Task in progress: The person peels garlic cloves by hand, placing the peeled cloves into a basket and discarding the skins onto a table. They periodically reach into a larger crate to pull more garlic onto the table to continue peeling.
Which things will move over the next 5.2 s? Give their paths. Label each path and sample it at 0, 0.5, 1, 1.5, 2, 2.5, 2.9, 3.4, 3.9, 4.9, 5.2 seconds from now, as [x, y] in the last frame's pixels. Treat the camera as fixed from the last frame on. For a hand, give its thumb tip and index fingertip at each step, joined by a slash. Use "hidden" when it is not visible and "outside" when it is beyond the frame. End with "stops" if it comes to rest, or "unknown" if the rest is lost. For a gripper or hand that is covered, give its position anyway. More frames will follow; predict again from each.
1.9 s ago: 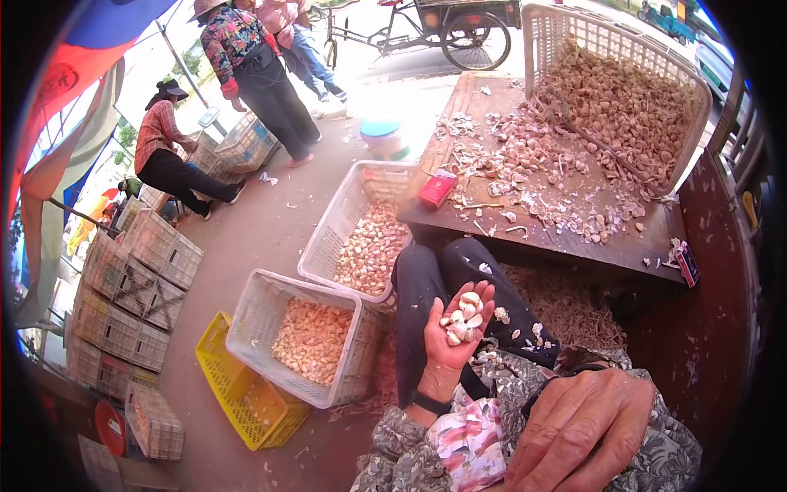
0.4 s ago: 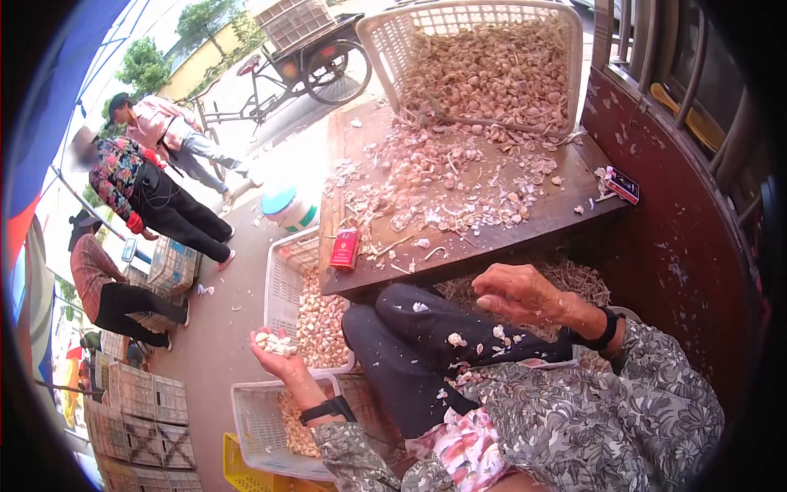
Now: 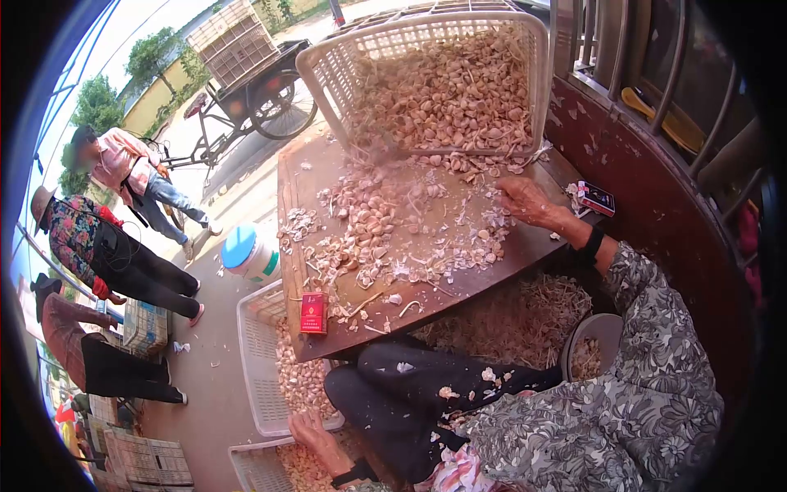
left hand: [296, 425]/[291, 419] [327, 433]/[312, 426] [357, 383]/[338, 379] [357, 378]/[337, 373] [360, 380]/[341, 375] [358, 382]/[338, 376] [359, 380]/[339, 375] [357, 381]/[339, 375] [360, 386]/[338, 379] [354, 399]/[332, 393] [355, 398]/[333, 393]
right hand: [503, 198]/[499, 188] [446, 167]/[454, 159] [382, 181]/[375, 164] [384, 210]/[367, 197] [458, 189]/[448, 182] [414, 198]/[409, 190] [399, 181]/[399, 177] [378, 201]/[378, 190] [454, 451]/[421, 452] unknown

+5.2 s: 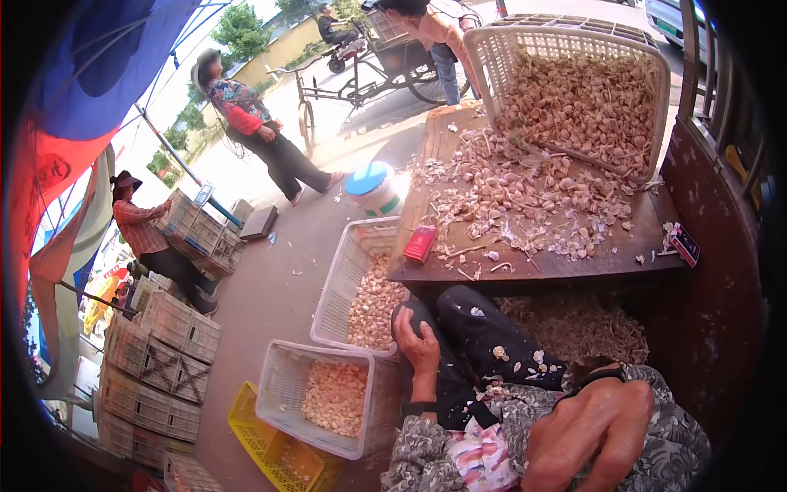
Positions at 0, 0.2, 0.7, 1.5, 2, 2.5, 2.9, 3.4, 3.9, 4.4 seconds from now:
left hand: [422, 324]/[407, 310] [422, 325]/[410, 310] [459, 305]/[478, 295] [484, 306]/[500, 302] stops
right hand: outside outside [528, 345]/[522, 319] [564, 166]/[568, 165] [565, 151]/[563, 153] [544, 166]/[550, 163] [574, 140]/[571, 146] [562, 178]/[564, 174] [576, 145]/[573, 152] [552, 175]/[558, 174]

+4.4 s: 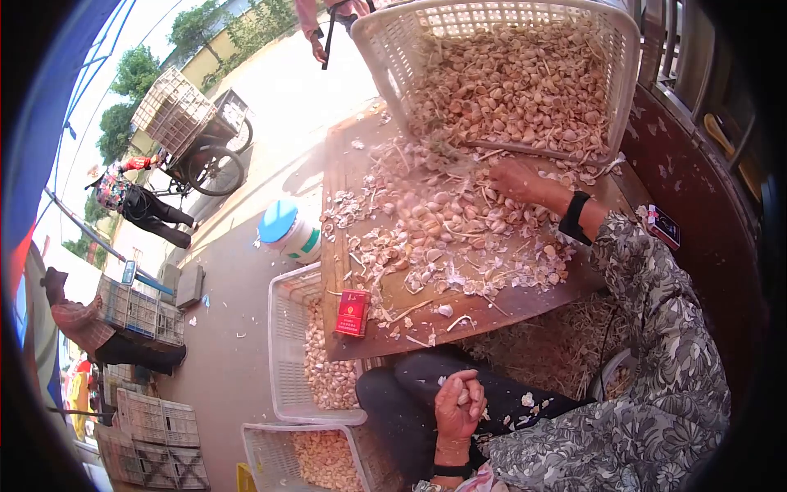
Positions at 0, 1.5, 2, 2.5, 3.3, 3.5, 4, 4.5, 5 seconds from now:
small bunch of garlic cloves with skins: [464, 396] [473, 409] [480, 418] [498, 419] [451, 427] [446, 428] [472, 439] [481, 432] [481, 424]
left hand: [455, 382]/[474, 372] [461, 392]/[478, 396] [467, 402]/[479, 406] [491, 400]/[506, 396] [431, 408]/[459, 401] [420, 411]/[450, 401] [446, 408]/[475, 396] [461, 407]/[482, 399] [456, 408]/[476, 403]
right hand: [495, 183]/[501, 180] [478, 406]/[474, 394] [484, 403]/[488, 400] [532, 387]/[532, 393] [514, 455]/[512, 449] [509, 455]/[505, 449] [475, 454]/[476, 441] [510, 370]/[478, 405] [474, 420]/[463, 413]

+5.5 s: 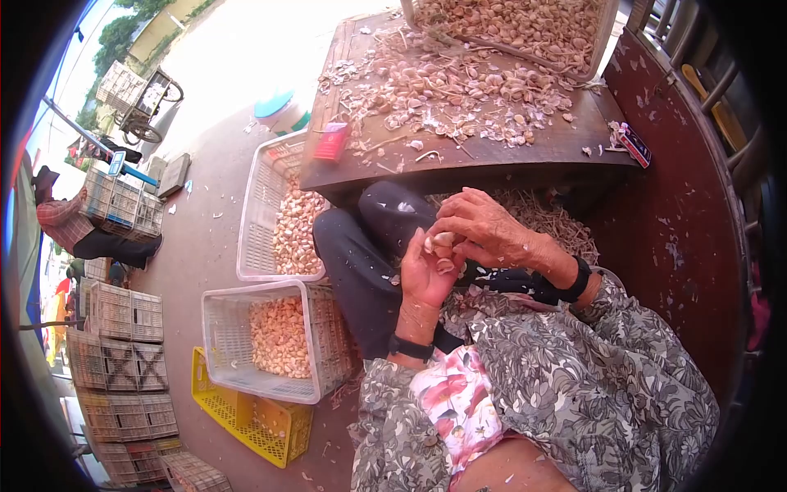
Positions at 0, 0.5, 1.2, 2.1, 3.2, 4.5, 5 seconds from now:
small bunch of garlic cloves with skins: [440, 246] [438, 251] [443, 249] [437, 251] [426, 243] [427, 243] [420, 243]
left hand: [418, 228]/[434, 232] [420, 230]/[432, 239] [426, 228]/[447, 213] [426, 227]/[442, 225] [427, 234]/[437, 236] [417, 233]/[422, 246] [404, 233]/[420, 224]
right hand: [463, 245]/[443, 234] [449, 253]/[442, 242] [451, 233]/[444, 214] [457, 90]/[463, 91] [437, 230]/[442, 230] [438, 231]/[440, 227] [520, 191]/[528, 189]

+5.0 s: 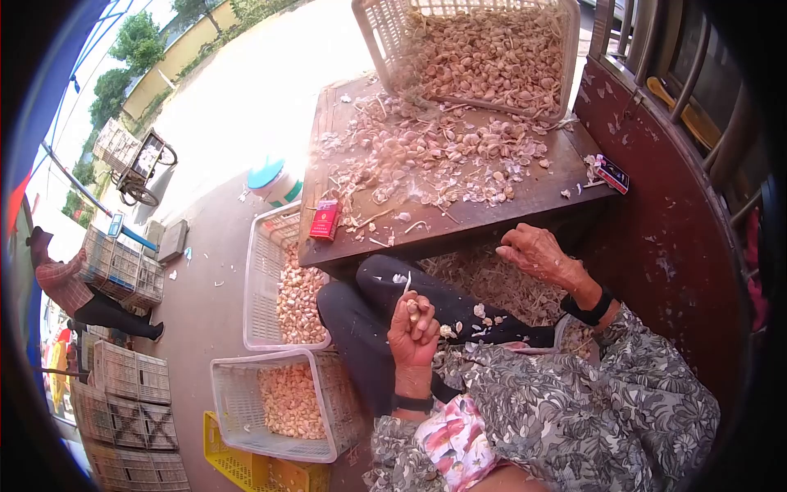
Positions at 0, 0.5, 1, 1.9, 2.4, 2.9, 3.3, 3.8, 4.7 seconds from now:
pinkish white garlic piece: hidden hidden hidden hidden hidden [411, 146] [369, 177] hidden hidden
right hand: [503, 250]/[511, 245] [448, 145]/[448, 146] [429, 161]/[435, 148] [416, 153]/[417, 148] [405, 160]/[408, 160] [407, 139]/[418, 149] [372, 159]/[362, 180] [614, 472]/outside [664, 460]/[611, 490]

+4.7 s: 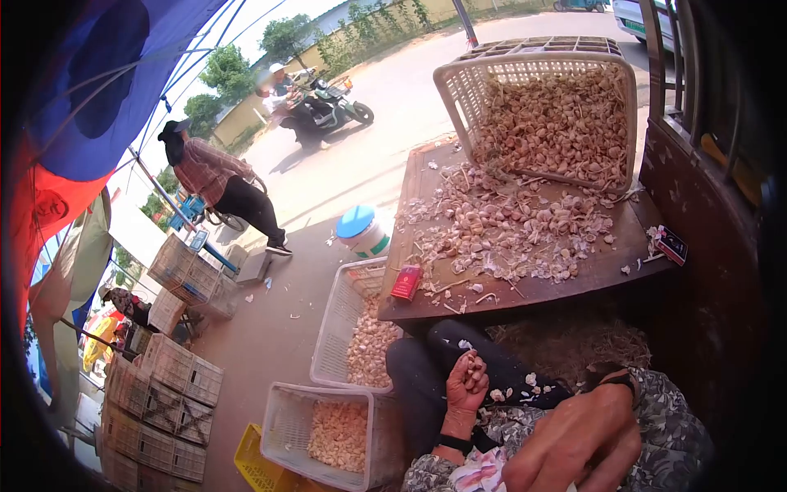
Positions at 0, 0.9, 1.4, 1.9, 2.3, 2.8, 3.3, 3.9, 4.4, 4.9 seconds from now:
small bunch of garlic cloves with skins: [475, 370] [471, 385] [473, 384] [475, 384] [477, 384] [479, 389] [485, 382] [481, 383] [461, 374] [466, 367]
left hand: [463, 359]/[473, 353] [466, 363]/[473, 357] [479, 374]/[482, 362] [480, 372]/[482, 366] [475, 363]/[484, 364] [477, 367]/[487, 366] [479, 365]/[493, 356] [477, 367]/[490, 357] [453, 362]/[463, 352] [458, 356]/[468, 348]
right hand: outside [458, 381]/[451, 374] [474, 388]/[466, 375] [483, 391]/[471, 373] [486, 392]/[480, 381] [481, 382]/[482, 370] [539, 349]/[535, 341] [543, 347]/[536, 349] [542, 349]/[532, 344] [545, 340]/[536, 340]

